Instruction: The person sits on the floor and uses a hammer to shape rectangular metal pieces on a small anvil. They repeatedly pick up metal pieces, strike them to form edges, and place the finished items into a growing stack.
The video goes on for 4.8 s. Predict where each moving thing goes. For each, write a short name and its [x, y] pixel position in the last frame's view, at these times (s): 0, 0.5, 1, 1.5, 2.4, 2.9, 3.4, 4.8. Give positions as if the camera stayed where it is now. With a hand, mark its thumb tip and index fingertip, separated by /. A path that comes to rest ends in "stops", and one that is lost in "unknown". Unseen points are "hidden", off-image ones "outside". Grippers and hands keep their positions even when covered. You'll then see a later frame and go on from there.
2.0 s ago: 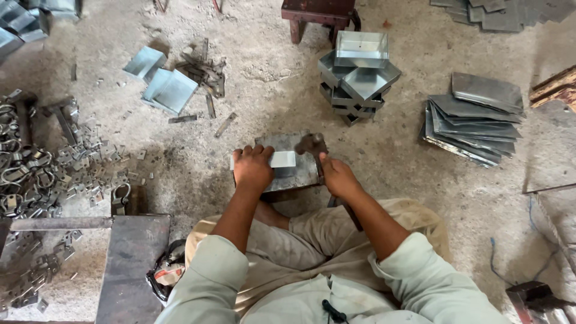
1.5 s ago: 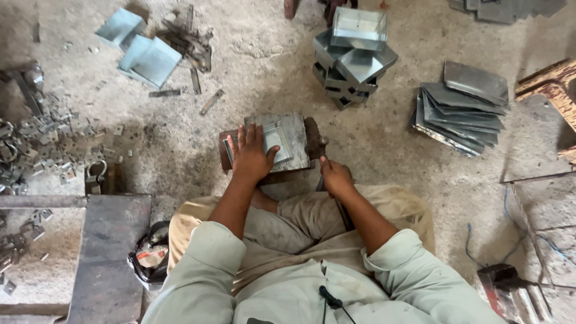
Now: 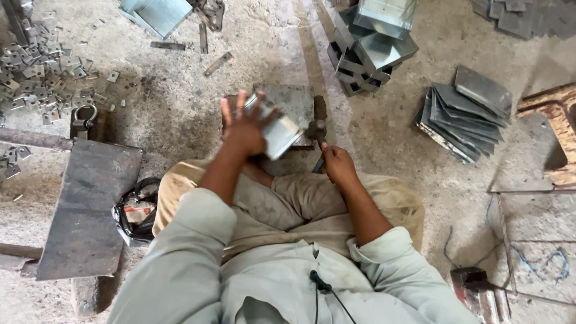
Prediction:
ball-peen hammer: [323, 148] [334, 146] [418, 143] [347, 124] [365, 137] [281, 92] [393, 92] [398, 130]
folded sheet-metal tray: [273, 128] [255, 120] [267, 119] [269, 118] [300, 116] [294, 119] [271, 122] [254, 141]
left hand: [266, 151]/[274, 112] [240, 117]/[227, 105] [275, 114]/[282, 109] [273, 114]/[281, 110] [272, 117]/[273, 100] [274, 112]/[272, 106] [275, 115]/[286, 107] [262, 132]/[254, 132]
right hand: [324, 142]/[322, 161] [336, 144]/[332, 161] [421, 168]/[390, 153] [350, 130]/[340, 141] [370, 133]/[360, 151] [284, 95]/[297, 103] [401, 117]/[382, 105] [403, 143]/[385, 143]

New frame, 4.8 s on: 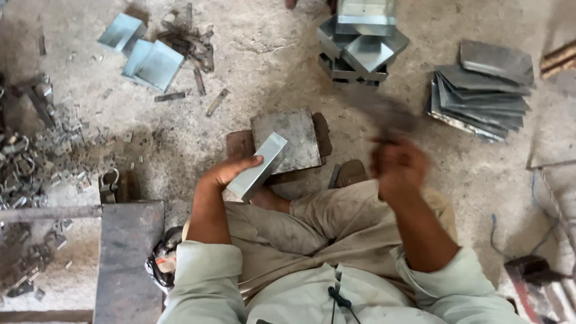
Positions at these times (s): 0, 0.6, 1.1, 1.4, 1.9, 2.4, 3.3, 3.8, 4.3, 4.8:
ball-peen hammer: [387, 133] [332, 141] [317, 160] [322, 159] [315, 162] [315, 169] [317, 179] [317, 179] [317, 179] [319, 160]
folded sheet-metal tray: [256, 167] [259, 168] [257, 150] [257, 145] [252, 143] [92, 30] stops
folded sheet-metal tray: [366, 14] [366, 14] [366, 14] [366, 14] [366, 14] [366, 14] [366, 14] [359, 22] [265, 113] [241, 140]
left hand: [259, 160]/[253, 159] [247, 164]/[247, 172] [256, 177]/[236, 135] [256, 174]/[233, 127] [247, 177]/[234, 131] [223, 124]/[204, 112] [238, 124]/[230, 115] [238, 125]/[231, 116] [236, 118]/[255, 127] [231, 143]/[234, 123]
right hand: [396, 143]/[379, 146] [327, 152]/[323, 154] [322, 175]/[320, 154] [324, 175]/[323, 154] [316, 178]/[316, 158] [313, 175]/[321, 155] [345, 67]/[352, 58] [347, 48]/[355, 42] [294, 143]/[293, 129] [313, 171]/[325, 151]

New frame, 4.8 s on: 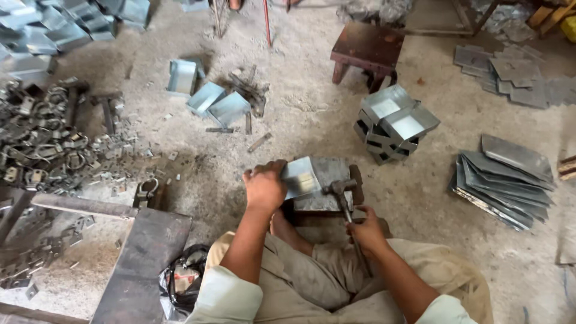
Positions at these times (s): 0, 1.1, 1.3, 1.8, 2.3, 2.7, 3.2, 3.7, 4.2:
ball-peen hammer: [348, 214] [375, 177] [400, 166] [326, 166] [336, 172] [368, 179] [369, 178] [377, 174] [362, 187]
folded sheet-metal tray: [292, 179] [317, 176] [316, 175] [317, 177] [321, 173] [318, 177] [316, 178] [313, 177] [312, 174]
left hand: [278, 182]/[284, 165] [289, 183]/[290, 168] [298, 184]/[293, 172] [306, 185]/[301, 177] [308, 184]/[302, 173] [303, 176]/[298, 169] [301, 177]/[296, 169] [299, 178]/[293, 172] [296, 177]/[292, 169]
right hand: [344, 223]/[356, 206] [374, 195]/[382, 176] [393, 184]/[407, 167] [328, 179]/[328, 156] [336, 190]/[339, 171] [364, 196]/[373, 181] [384, 190]/[388, 172] [378, 193]/[386, 177] [367, 205]/[372, 187]

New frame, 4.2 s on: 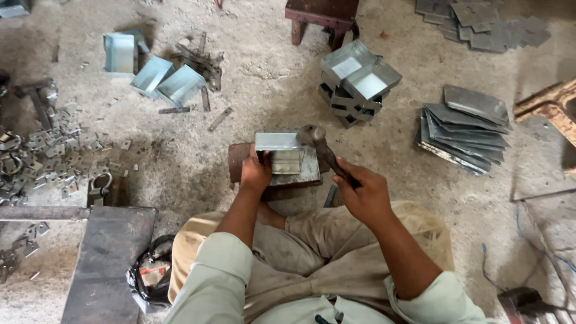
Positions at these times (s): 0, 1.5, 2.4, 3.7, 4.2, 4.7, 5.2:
ball-peen hammer: [330, 159] [326, 164] [326, 168] [317, 154] [340, 149] [342, 150] [323, 174]
folded sheet-metal tray: [278, 151] [270, 158] [270, 163] [271, 164] [271, 162] stops
left hand: [265, 155]/[261, 147] [260, 153]/[268, 145] [274, 163]/[262, 139] [273, 172]/[259, 141] [274, 171]/[259, 141] stops
right hand: [336, 178]/[339, 159] [325, 177]/[327, 159] [327, 178]/[330, 162] [317, 165]/[321, 155] [335, 161]/[341, 149] [339, 166]/[346, 152] [326, 188]/[328, 172]

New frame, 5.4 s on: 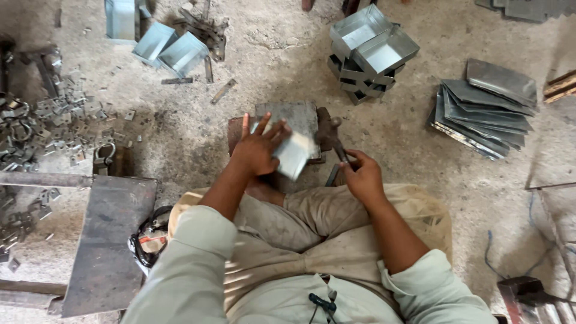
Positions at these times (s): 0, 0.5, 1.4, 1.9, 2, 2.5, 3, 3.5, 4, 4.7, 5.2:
ball-peen hammer: [340, 151] [348, 150] [389, 140] [352, 135] [341, 144] [342, 155] [332, 135] [310, 136] [326, 147] [429, 139] [320, 144]
folded sheet-metal tray: [285, 148] [280, 172] [261, 138] [261, 140] [260, 139] [264, 145] [273, 143] [270, 141] [273, 141] [281, 118] [285, 118]
left hand: [276, 165]/[287, 129] [270, 163]/[246, 147] [281, 133]/[282, 127] [281, 136]/[282, 131] [280, 134]/[281, 130] [279, 140]/[285, 129] [288, 139]/[274, 114] [284, 136]/[271, 115] [290, 161]/[268, 118] [295, 150]/[248, 100] [296, 149]/[250, 99]
right hand: [341, 162]/[344, 149] [342, 160]/[346, 148] [358, 157]/[372, 144] [337, 154]/[343, 137] [332, 158]/[336, 139] [336, 165]/[340, 148] [340, 152]/[345, 137] [322, 151]/[326, 135] [333, 155]/[337, 141] [447, 163]/[467, 150] [360, 167]/[372, 151]

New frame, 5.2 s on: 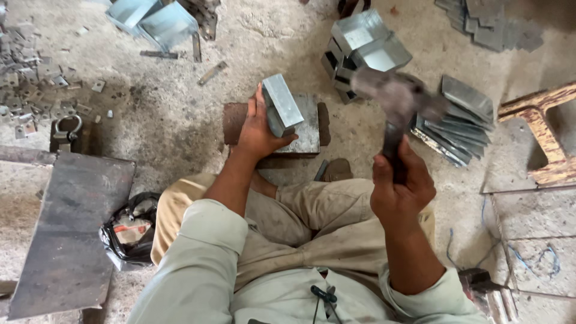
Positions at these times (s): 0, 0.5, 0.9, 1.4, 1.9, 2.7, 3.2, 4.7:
ball-peen hammer: [394, 133] [335, 141] [341, 152] [354, 141] [336, 153] [323, 157] [323, 157] [331, 148]
folded sheet-metal tray: [281, 106] [283, 105] [275, 123] [278, 121] [271, 125] outside stops
folded sheet-metal tray: [383, 54] [383, 54] [383, 54] [383, 54] [383, 54] [383, 54] [383, 54] [279, 118]
left hand: [295, 139]/[255, 81] [298, 140]/[260, 81] [285, 153]/[271, 95] [286, 151]/[271, 98] [284, 158]/[267, 104] [251, 107]/[224, 79] [251, 116]/[231, 94] [248, 113]/[251, 96]
right hand: [375, 162]/[390, 147] [342, 156]/[349, 140] [339, 168]/[343, 151] [344, 160]/[351, 145] [332, 160]/[333, 148] [325, 161]/[333, 141] [351, 121]/[360, 107] [328, 158]/[337, 139]

